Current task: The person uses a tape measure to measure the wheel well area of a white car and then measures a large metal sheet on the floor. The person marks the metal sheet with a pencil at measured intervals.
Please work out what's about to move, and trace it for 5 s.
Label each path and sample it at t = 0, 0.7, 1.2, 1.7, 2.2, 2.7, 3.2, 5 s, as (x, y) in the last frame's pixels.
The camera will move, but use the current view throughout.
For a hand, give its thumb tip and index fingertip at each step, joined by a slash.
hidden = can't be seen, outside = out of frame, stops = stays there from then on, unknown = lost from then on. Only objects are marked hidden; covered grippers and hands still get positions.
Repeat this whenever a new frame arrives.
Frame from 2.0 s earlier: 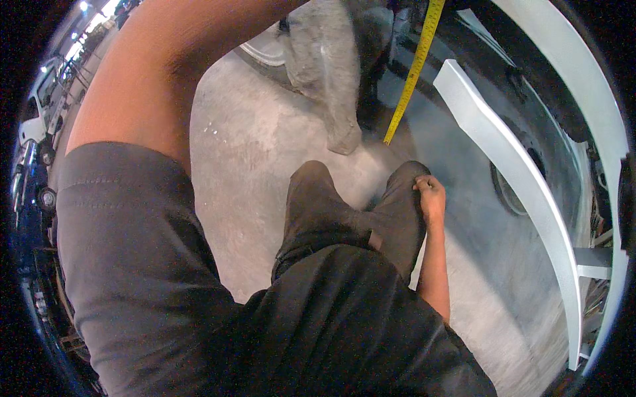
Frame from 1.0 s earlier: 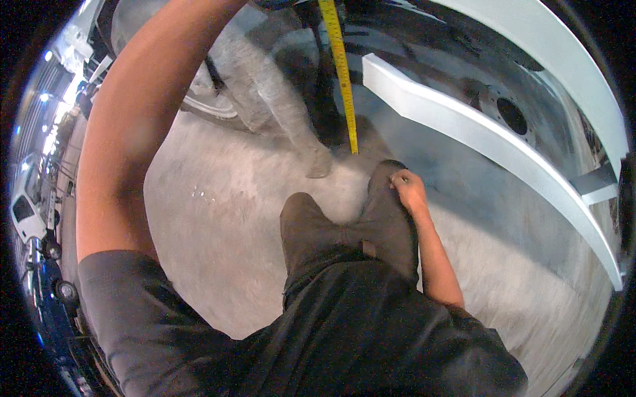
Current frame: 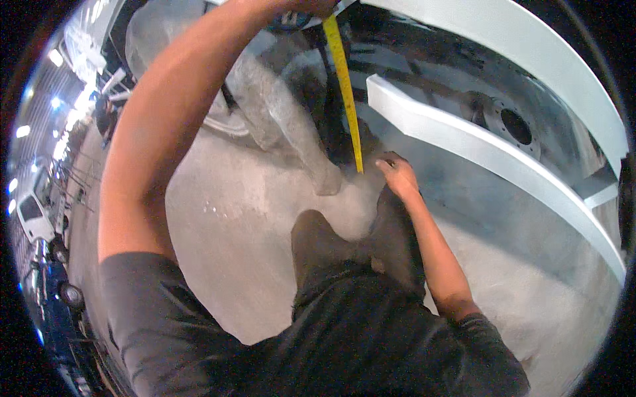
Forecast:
blue tape measure with yellow blade: (340, 62) (334, 49) (336, 50) (347, 58) (341, 66) (328, 57) (333, 54) hidden
left hand: (318, 7)/(317, 0) (318, 13)/(322, 5) (322, 13)/(324, 5) (332, 16)/(327, 6) (327, 10)/outside (312, 2)/outside (318, 5)/outside unknown
right hand: (382, 163)/(387, 160) (358, 137)/(361, 133) (357, 135)/(359, 132) (363, 132)/(365, 127) (387, 174)/(389, 175) (385, 173)/(384, 172) (382, 177)/(380, 175) (388, 164)/(389, 157)

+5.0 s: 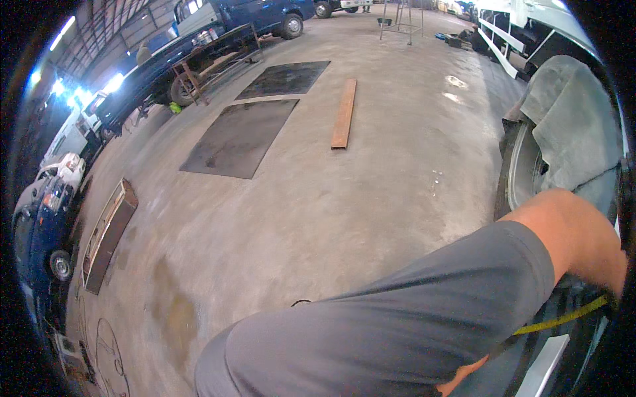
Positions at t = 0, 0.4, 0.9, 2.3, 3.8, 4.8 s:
blue tape measure with yellow blade: hidden (563, 315) (567, 312) hidden (587, 289) (587, 305)
right hand: (482, 345)/(487, 344) (480, 340)/(485, 340) (480, 352)/(481, 350) (472, 340)/(478, 338) (462, 333)/(465, 326) (463, 331)/(464, 328)

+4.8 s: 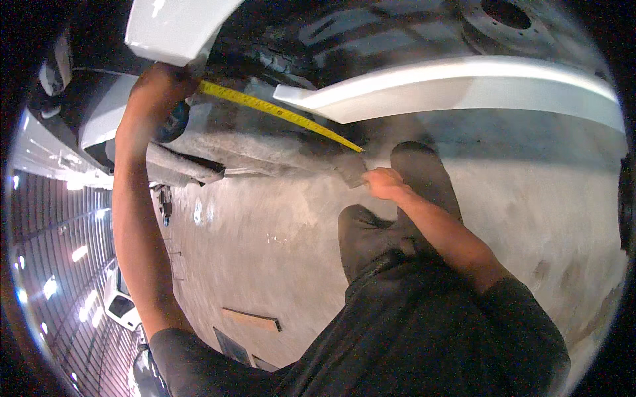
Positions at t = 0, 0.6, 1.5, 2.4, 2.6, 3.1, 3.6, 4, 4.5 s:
right hand: (370, 185)/(369, 182) (370, 186)/(365, 181) (370, 186)/(368, 181) (361, 163)/(363, 146) (361, 161)/(362, 149) (357, 161)/(358, 151) (355, 160)/(355, 151) (354, 158)/(354, 149) (360, 156)/(359, 155)

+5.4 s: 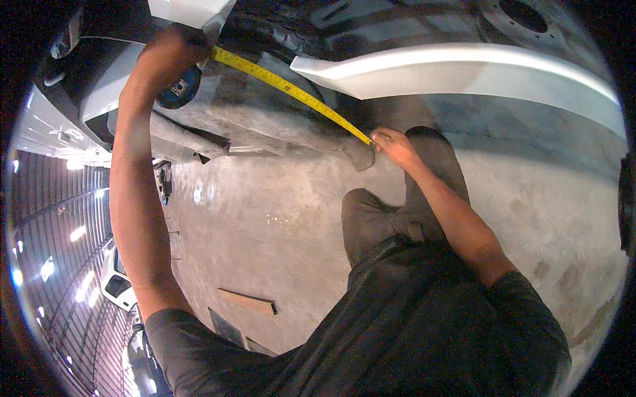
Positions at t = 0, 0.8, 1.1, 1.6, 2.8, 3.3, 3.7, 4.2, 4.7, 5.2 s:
blue tape measure with yellow blade: (254, 70) (264, 65) (267, 72) (273, 81) (264, 68) (252, 55) (231, 44) (264, 52) (271, 66) (267, 56)
left hand: (205, 48)/(202, 46) (209, 46)/(200, 44) (202, 46)/(192, 44) (213, 50)/(200, 50) (211, 54)/(208, 48) (207, 52)/(198, 46) (197, 45)/(181, 42) (192, 45)/(181, 41) (202, 38)/(193, 27) (193, 34)/(193, 30)
right hand: (375, 135)/(375, 139) (394, 156)/(388, 154) (371, 145)/(362, 144) (287, 92)/(274, 90) (249, 56)/(254, 49) (269, 66)/(279, 59) (247, 50)/(253, 48) (248, 47)/(252, 49) (247, 45)/(247, 46) (252, 44)/(252, 42)

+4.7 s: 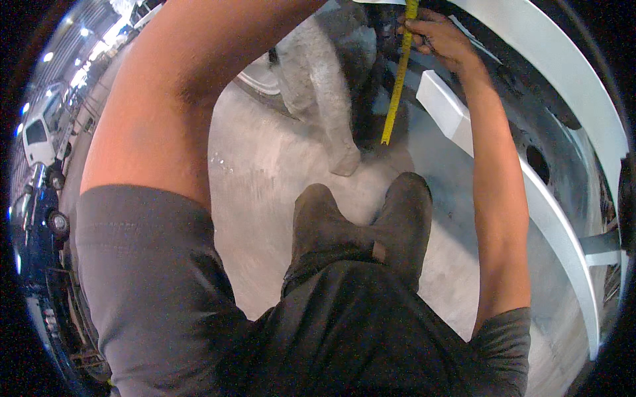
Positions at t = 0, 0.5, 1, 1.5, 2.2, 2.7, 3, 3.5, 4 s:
blue tape measure with yellow blade: (405, 50) (410, 42) (404, 14) stops

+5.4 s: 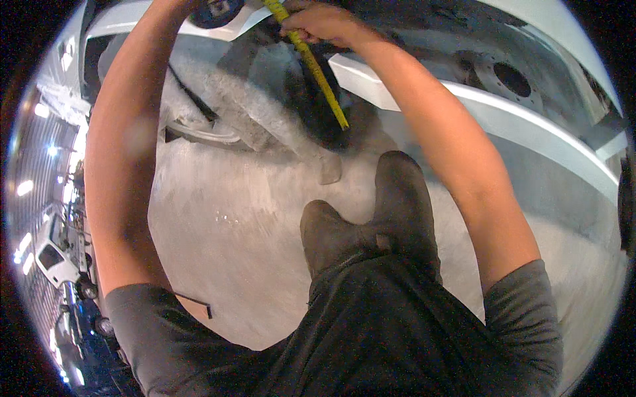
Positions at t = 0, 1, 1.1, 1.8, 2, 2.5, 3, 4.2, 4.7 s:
blue tape measure with yellow blade: (300, 44) (282, 13) (283, 13) (290, 21) (306, 33) (315, 45) (313, 36) (333, 89) (286, 34)
right hand: (290, 27)/(283, 19) (287, 25)/(284, 23) (287, 25)/(284, 23) (319, 22)/(314, 11) (397, 38)/(384, 25) (430, 49)/(423, 51) (427, 48)/(422, 47) (425, 56)/(418, 48) (425, 45)/(420, 41)

